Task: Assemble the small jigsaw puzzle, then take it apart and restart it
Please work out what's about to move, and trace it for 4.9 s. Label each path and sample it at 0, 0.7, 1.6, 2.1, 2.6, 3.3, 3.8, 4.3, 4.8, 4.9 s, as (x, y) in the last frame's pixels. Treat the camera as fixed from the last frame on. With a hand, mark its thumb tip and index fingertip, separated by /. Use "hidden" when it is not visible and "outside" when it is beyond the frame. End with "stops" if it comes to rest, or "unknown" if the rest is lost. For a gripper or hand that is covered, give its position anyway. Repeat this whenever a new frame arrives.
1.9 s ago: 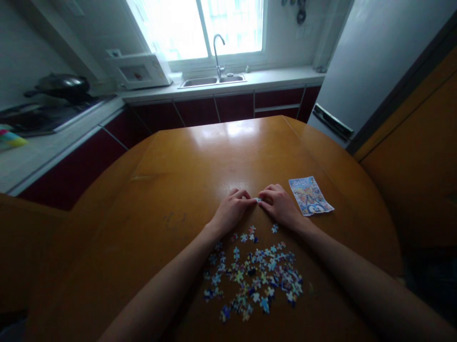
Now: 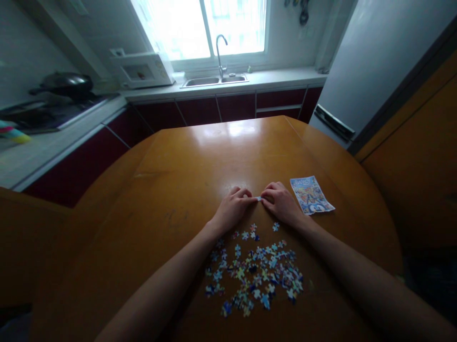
light blue edge puzzle piece: hidden hidden hidden hidden hidden hidden hidden (263, 197) (240, 199) (239, 199)
left hand: (251, 203)/(260, 202) (247, 201)/(251, 193) (233, 184)/(235, 178) (215, 200)/(219, 199) (215, 201)/(219, 201) (217, 201)/(221, 201) (226, 206)/(231, 204) (231, 215)/(240, 207) stops
right hand: (262, 199)/(261, 200) (258, 198)/(257, 201) (264, 194)/(261, 192) (278, 232)/(271, 239) (274, 253)/(275, 262) (274, 253)/(273, 261) (267, 242)/(254, 246) (262, 198)/(260, 195) (241, 196)/(239, 198) (240, 197)/(239, 198)

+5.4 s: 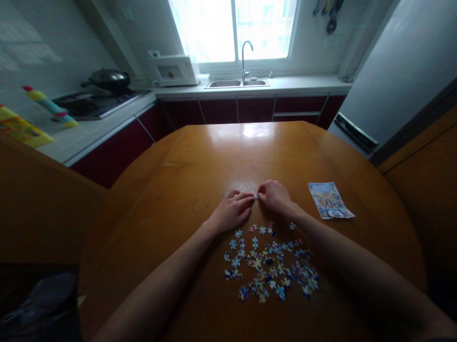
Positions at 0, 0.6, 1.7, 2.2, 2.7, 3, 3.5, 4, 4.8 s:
left hand: (250, 209)/(259, 201) (250, 210)/(259, 201) (250, 209)/(257, 199) (250, 208)/(258, 199) (254, 207)/(259, 197) (255, 207)/(262, 199) (251, 193)/(253, 191) (253, 199)/(252, 200) (250, 194)/(250, 194)
right hand: (259, 194)/(258, 195) (259, 194)/(258, 195) (271, 197)/(265, 199) (266, 200)/(260, 200) (267, 197)/(260, 198) (278, 191)/(267, 189) (281, 192)/(277, 192) (280, 194)/(278, 196) (276, 192)/(275, 195)

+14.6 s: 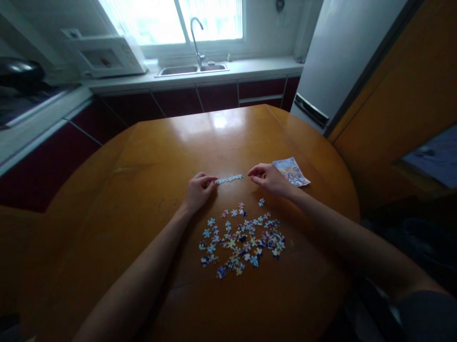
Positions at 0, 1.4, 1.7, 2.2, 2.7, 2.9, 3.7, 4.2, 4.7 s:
blue patterned puzzle piece: hidden hidden hidden (261, 220) (260, 196) (257, 184) (238, 180) stops
right hand: (252, 179)/(248, 179) (264, 219)/(260, 222) (265, 217)/(259, 222) (263, 218)/(259, 223) (262, 197)/(263, 198) (258, 185)/(257, 185) (241, 177)/(238, 181) (243, 181)/(242, 182) (244, 180)/(243, 182)

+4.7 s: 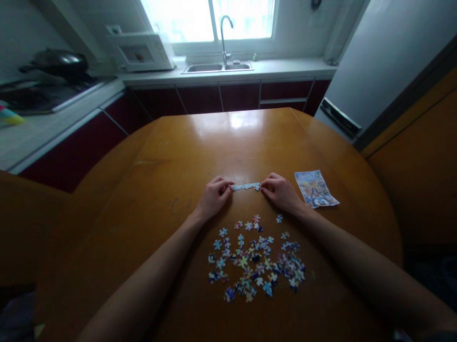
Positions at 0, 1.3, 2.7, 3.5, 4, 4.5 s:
blue patterned puzzle piece: (258, 188) (258, 187) (242, 193) (237, 191) stops
right hand: (262, 188)/(261, 190) (265, 184)/(261, 185) (247, 192)/(244, 195) (239, 190)/(237, 194) (238, 192)/(238, 197) (242, 190)/(239, 193)

